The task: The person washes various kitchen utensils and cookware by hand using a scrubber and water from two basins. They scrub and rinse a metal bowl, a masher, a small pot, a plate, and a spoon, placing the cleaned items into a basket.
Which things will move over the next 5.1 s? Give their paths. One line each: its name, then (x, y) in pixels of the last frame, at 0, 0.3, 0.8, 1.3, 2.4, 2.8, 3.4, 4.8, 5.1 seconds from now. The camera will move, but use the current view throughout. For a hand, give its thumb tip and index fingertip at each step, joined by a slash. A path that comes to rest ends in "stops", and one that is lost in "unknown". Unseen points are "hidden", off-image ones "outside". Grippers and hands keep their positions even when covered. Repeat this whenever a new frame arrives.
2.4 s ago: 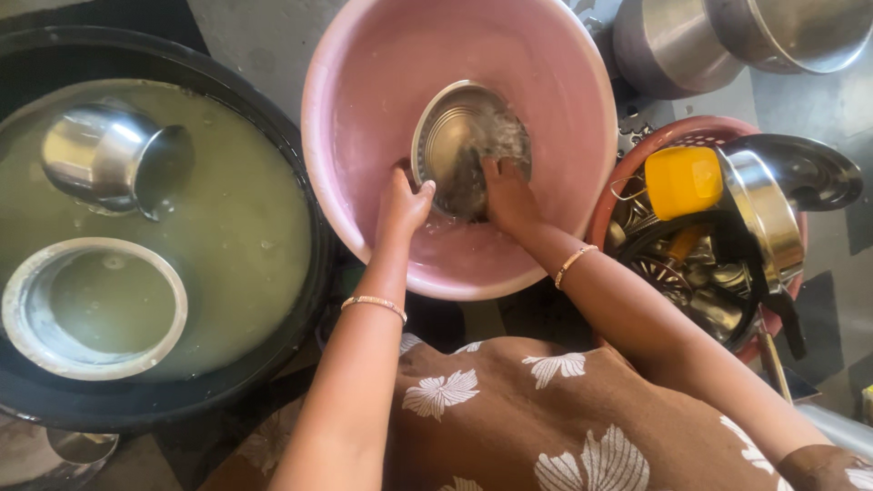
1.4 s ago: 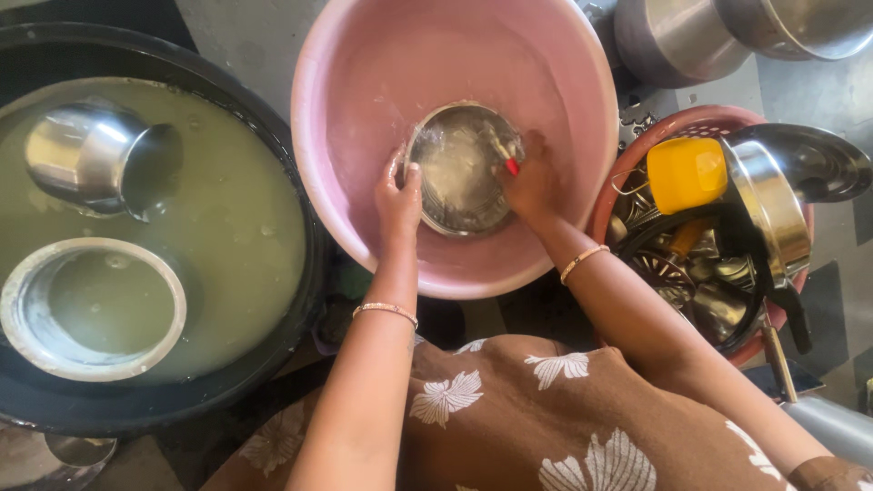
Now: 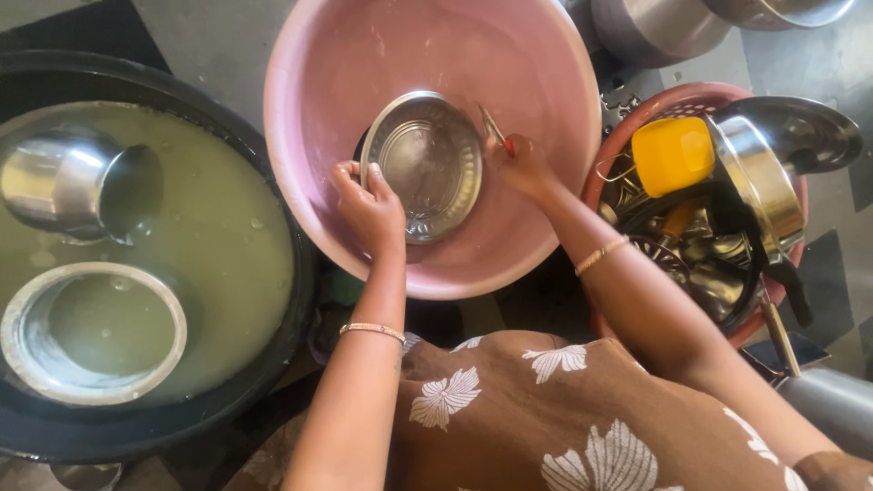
embossed steel plate: (421, 166) (424, 165) (438, 167) (436, 167) (419, 159) (430, 165) (429, 165) (795, 123) (767, 128)
red-handled metal utensil: (501, 136) (513, 138) (639, 215) (604, 213) stops
left hand: (372, 166)/(358, 168) (378, 165)/(360, 155) (384, 183)/(365, 155) (384, 183)/(372, 173) (336, 163)/(359, 167) (342, 161)/(366, 172) (373, 157)/(370, 162) (359, 183)/(354, 167) (366, 181)/(344, 165)
right hand: (499, 149)/(504, 141) (530, 154)/(532, 142) (628, 232)/(648, 214) (438, 172)/(459, 113) (415, 175)/(424, 119) (390, 184)/(390, 140) (473, 146)/(490, 121) (839, 156)/(828, 127) (730, 188)/(736, 115)

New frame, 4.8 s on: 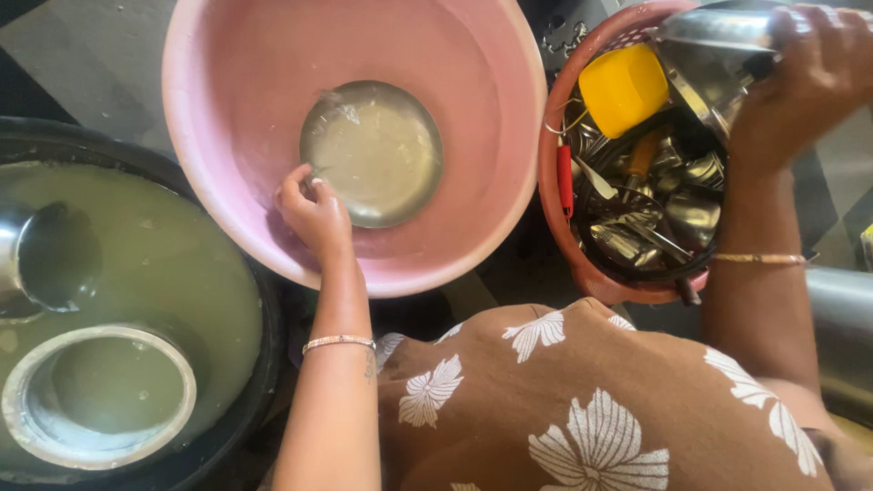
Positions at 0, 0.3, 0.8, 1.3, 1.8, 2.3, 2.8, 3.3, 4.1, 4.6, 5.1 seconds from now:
embossed steel plate: (743, 30) (718, 40) (692, 47) stops
plain deep-rimmed steel plate: (371, 153) (373, 156) (383, 151) (390, 152) (367, 154) (362, 128) (340, 126) (343, 137) (364, 128) (377, 133) (282, 128)
left hand: (316, 184)/(306, 169) (323, 180)/(297, 169) (332, 177)/(313, 173) (329, 156)/(341, 172) (290, 158)/(321, 170) (276, 164)/(301, 159) (255, 148)/(297, 161) (261, 149)/(304, 182) (298, 149)/(298, 136) (311, 173)/(327, 167) (320, 154)/(350, 135)
right hand: (796, 53)/(781, 24) (693, 109)/(686, 30) (594, 76)/(593, 19) (371, 224)/(348, 176) (347, 139)/(335, 127) (346, 205)/(328, 188) (345, 180)/(352, 177) (364, 166)/(372, 158) (379, 220)/(370, 208) (374, 210)/(354, 184) (339, 205)/(328, 168)

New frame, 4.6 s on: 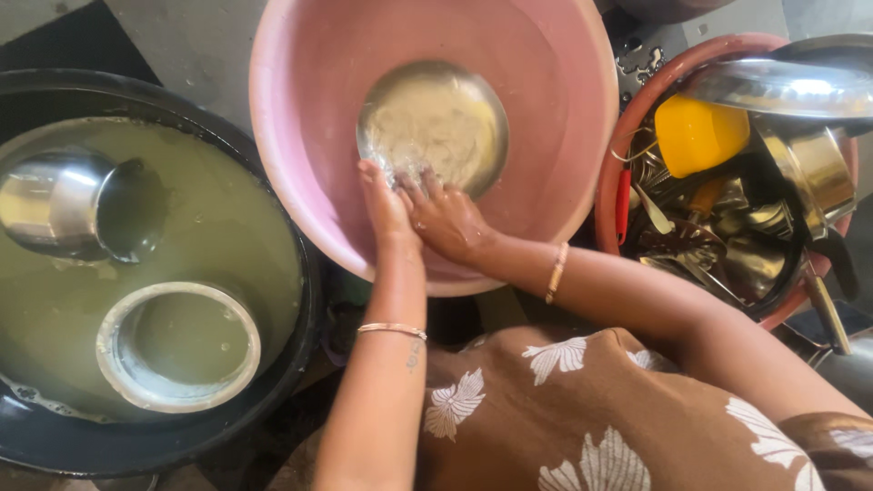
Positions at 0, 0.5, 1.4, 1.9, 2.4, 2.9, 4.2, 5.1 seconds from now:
plain deep-rimmed steel plate: (432, 132) (348, 116) (721, 96) (821, 79) (785, 28) (734, 55) (789, 57) (789, 57)
left hand: (363, 162)/(378, 159) (376, 146)/(406, 131) (690, 81)/(659, 62) outside (731, 64)/(704, 40) (696, 112)/(676, 82) (273, 322)/(233, 301) (246, 318)/(243, 317)
right hand: (417, 208)/(402, 179) (393, 198)/(388, 161) (810, 193)/(791, 167) (864, 159)/(858, 148) (867, 20)/(845, 22) (780, 31)/(802, 65) (230, 148)/(225, 129) (256, 313)/(227, 301)

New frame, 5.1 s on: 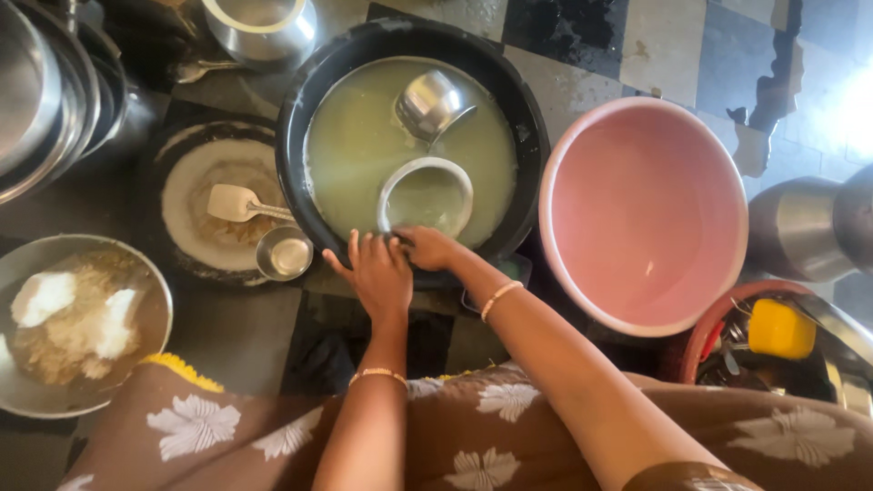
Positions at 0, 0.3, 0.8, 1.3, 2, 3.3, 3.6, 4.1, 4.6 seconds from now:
small steel bowl: (285, 254) (285, 254) (285, 254) (285, 254) (282, 258) (296, 214) (319, 215) (384, 211) (411, 233)
dark green scrub pad: (487, 294) (487, 294) (487, 294) (487, 294) (481, 283) (480, 278) (475, 283) (484, 277) (495, 269)
left hand: (393, 241)/(384, 240) (392, 244)/(391, 258) (401, 248)/(400, 262) (384, 246)/(380, 246) (293, 260)/(289, 247) (224, 187)/(274, 161) (256, 185)/(290, 167) (339, 155)/(351, 153) (365, 188)/(385, 178)
right hand: (393, 245)/(382, 224) (454, 139)/(455, 136) (453, 90)/(437, 107) (450, 170)/(463, 171) (473, 287)/(475, 274) (464, 297)/(474, 256) (464, 293)/(457, 266) (474, 287)/(471, 252) (477, 271)/(486, 254)

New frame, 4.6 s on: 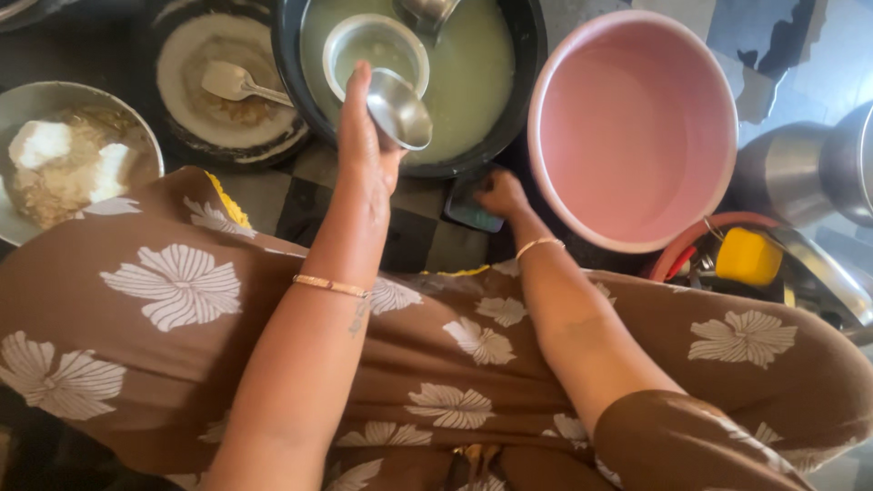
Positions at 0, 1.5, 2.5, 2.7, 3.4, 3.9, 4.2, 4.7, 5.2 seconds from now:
small steel bowl: (397, 109) (413, 106) (404, 118) (401, 113) (378, 79) (375, 89) (372, 80) (364, 87) (365, 80)
dark green scrub pad: (483, 184) (507, 179) (482, 199) (486, 196) (376, 68) (360, 94) (354, 126) (335, 130) (345, 102)
left hand: (357, 69)/(381, 74) (378, 57)/(402, 72) (359, 83)/(387, 87) (355, 73)/(384, 77) (344, 29)/(381, 29) (362, 37)/(391, 39) (344, 36)/(372, 21) stops
right hand: (467, 194)/(478, 180) (502, 175)/(502, 171) (469, 203)/(478, 194) (475, 191)/(478, 187) (384, 71)/(384, 77) (420, 106)/(373, 79) (391, 160)/(375, 109) (410, 133)/(372, 108) (387, 119)/(356, 114)

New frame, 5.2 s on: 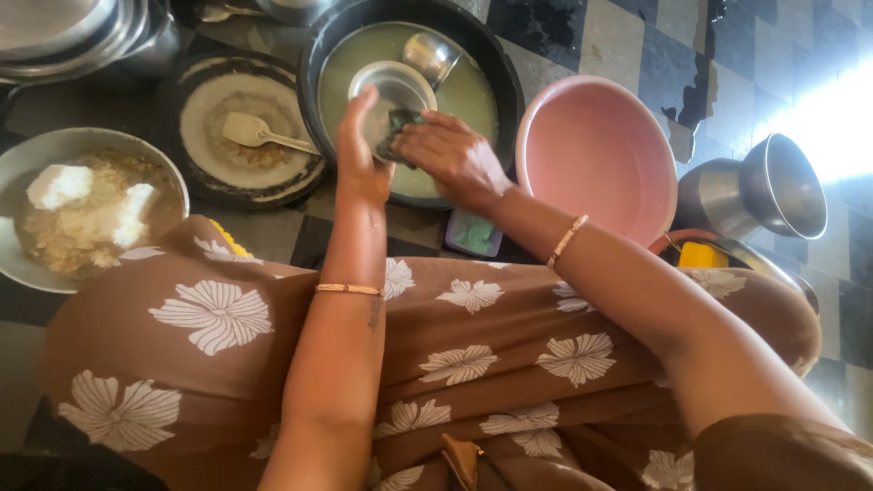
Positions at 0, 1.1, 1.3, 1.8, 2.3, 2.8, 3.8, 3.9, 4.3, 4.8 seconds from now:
small steel bowl: (391, 123) (396, 137) (383, 133) (386, 149) (385, 147) (391, 150) (370, 110) (379, 125) (375, 103) (376, 110)
dark green scrub pad: (400, 132) (377, 138) (386, 119) (392, 157) (384, 173) (404, 154) (394, 117) (390, 120) (390, 118) (394, 125)
left hand: (369, 90)/(382, 83) (367, 101)/(385, 105) (353, 98)/(372, 96) (360, 115)/(379, 121) (358, 112)/(374, 112) (372, 117)/(390, 114) (345, 111)/(363, 96) (358, 112)/(375, 97) (347, 110)/(363, 94) (353, 108)/(370, 91)
right hand: (407, 156)/(382, 151) (410, 198)/(375, 149) (402, 157)/(374, 126) (409, 204)/(385, 162) (400, 201)/(390, 187) (394, 174)/(405, 159) (400, 139)/(380, 88) (396, 105)/(373, 88) (392, 122)/(372, 91) (393, 117)/(375, 90)

